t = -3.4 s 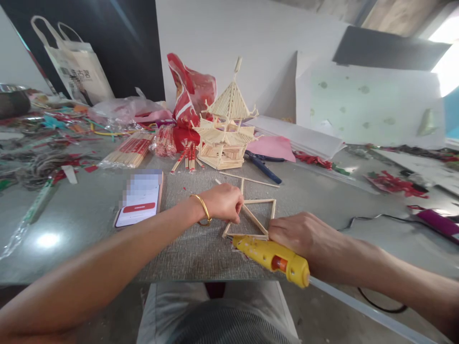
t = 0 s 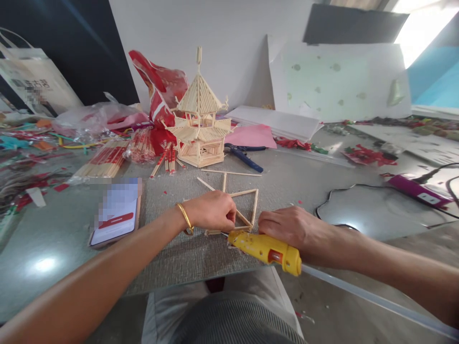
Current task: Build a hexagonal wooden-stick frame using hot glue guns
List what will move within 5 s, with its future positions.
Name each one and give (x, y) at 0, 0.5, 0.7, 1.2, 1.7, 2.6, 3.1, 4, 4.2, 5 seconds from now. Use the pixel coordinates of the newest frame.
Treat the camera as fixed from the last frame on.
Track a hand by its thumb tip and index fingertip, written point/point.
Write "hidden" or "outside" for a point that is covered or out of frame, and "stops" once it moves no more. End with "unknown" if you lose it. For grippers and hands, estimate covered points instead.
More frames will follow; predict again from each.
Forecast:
yellow hot glue gun: (268, 250) (265, 251) (266, 252) (264, 254) (264, 255) (281, 254) (290, 253) (314, 246) (316, 211) hidden
right hand: (268, 241)/(266, 242) (264, 242)/(262, 242) (265, 242)/(264, 243) (262, 240)/(262, 243) (263, 240)/(266, 245) (280, 242)/(290, 251) (290, 243)/(298, 252) (304, 238)/(318, 245) (311, 208)/(315, 212) unknown

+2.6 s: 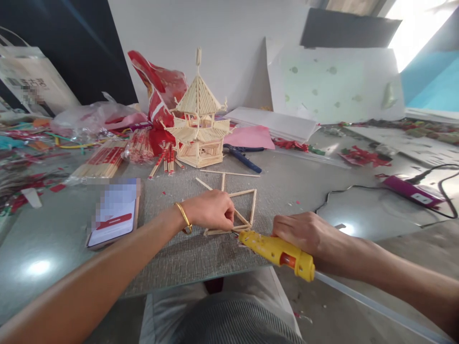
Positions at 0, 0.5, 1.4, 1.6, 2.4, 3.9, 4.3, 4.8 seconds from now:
yellow hot glue gun: (280, 253) (288, 253) (311, 246) (313, 212) hidden (293, 168) stops
left hand: (228, 226)/(228, 231) (227, 226)/(228, 232) (227, 226)/(227, 232) (227, 226)/(228, 233) (228, 224)/(227, 233) (239, 225)/(235, 228) (239, 226)/(233, 223) (239, 213)/(233, 218)
right hand: (279, 241)/(288, 251) (288, 242)/(296, 251) (302, 238)/(315, 244) (309, 208)/(312, 212) unknown

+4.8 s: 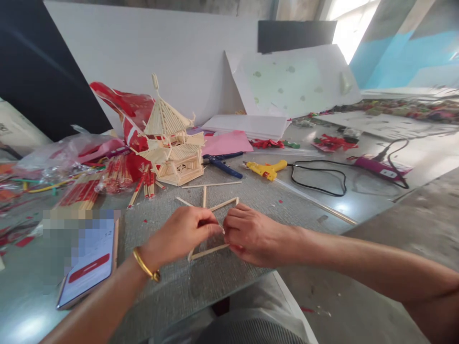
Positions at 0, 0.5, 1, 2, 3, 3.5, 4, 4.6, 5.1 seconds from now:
left hand: (220, 229)/(216, 235) (191, 234)/(195, 239) (212, 245)/(213, 253) (219, 247)/(219, 255) (223, 250)/(220, 256) (213, 253)/(217, 262) (213, 254)/(219, 261) (211, 250)/(219, 258) (210, 255)/(219, 260)
right hand: (230, 245)/(234, 245) (230, 249)/(233, 248) (229, 245)/(232, 246) (233, 245)/(237, 247) (234, 247)/(239, 249) (234, 247)/(238, 248) (240, 248)/(230, 246) (237, 246)/(232, 243) (235, 245)/(236, 245)

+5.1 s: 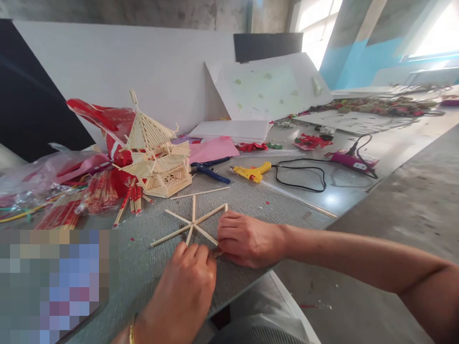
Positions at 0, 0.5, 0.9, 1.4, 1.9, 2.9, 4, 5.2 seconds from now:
left hand: (200, 267)/(211, 271) (199, 265)/(210, 270) (194, 247)/(203, 253) (112, 209)/(126, 232) (175, 232)/(172, 258) (148, 212)/(150, 234) (159, 220)/(160, 228) (173, 277)/(183, 273)
right hand: (224, 254)/(226, 253) (231, 255)/(215, 249) (232, 245)/(216, 238) (238, 208)/(231, 212) (184, 206)/(196, 219) (202, 200)/(198, 207) (198, 203)/(194, 207) (191, 266)/(197, 267)

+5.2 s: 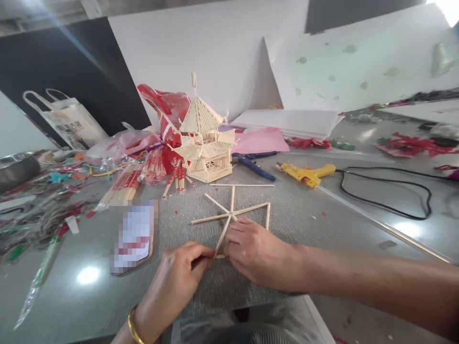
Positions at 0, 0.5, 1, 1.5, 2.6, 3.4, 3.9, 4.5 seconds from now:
left hand: (210, 259)/(219, 259) (211, 261)/(221, 261) (211, 263)/(220, 261) (211, 263)/(219, 262) (209, 260)/(215, 264) (207, 259)/(213, 268) (206, 261)/(213, 267) (217, 257)/(223, 263)
right hand: (227, 256)/(233, 259) (229, 256)/(231, 258) (232, 257)/(232, 256) (229, 259)/(231, 258) (232, 261)/(233, 262) (231, 262)/(230, 263) (231, 261)/(231, 263) (234, 270)/(233, 265)

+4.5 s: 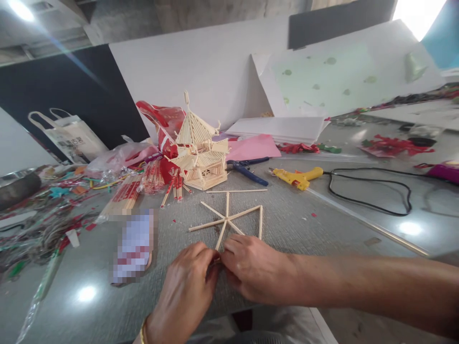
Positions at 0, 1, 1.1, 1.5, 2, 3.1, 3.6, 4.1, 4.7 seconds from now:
left hand: (213, 261)/(219, 268) (244, 256)/(247, 258) (246, 255)/(249, 259) (246, 253)/(250, 262) (246, 254)/(257, 257) (251, 258)/(258, 260) (218, 214)/(216, 218) (209, 199)/(211, 213) (214, 209)/(214, 212)
right hand: (229, 273)/(229, 269) (272, 241)/(269, 244) (270, 245)/(268, 247) (265, 249)/(271, 253) (261, 254)/(270, 255) (263, 255)/(271, 258) (288, 223)/(290, 230) (260, 177)/(271, 191) (256, 185)/(253, 189)

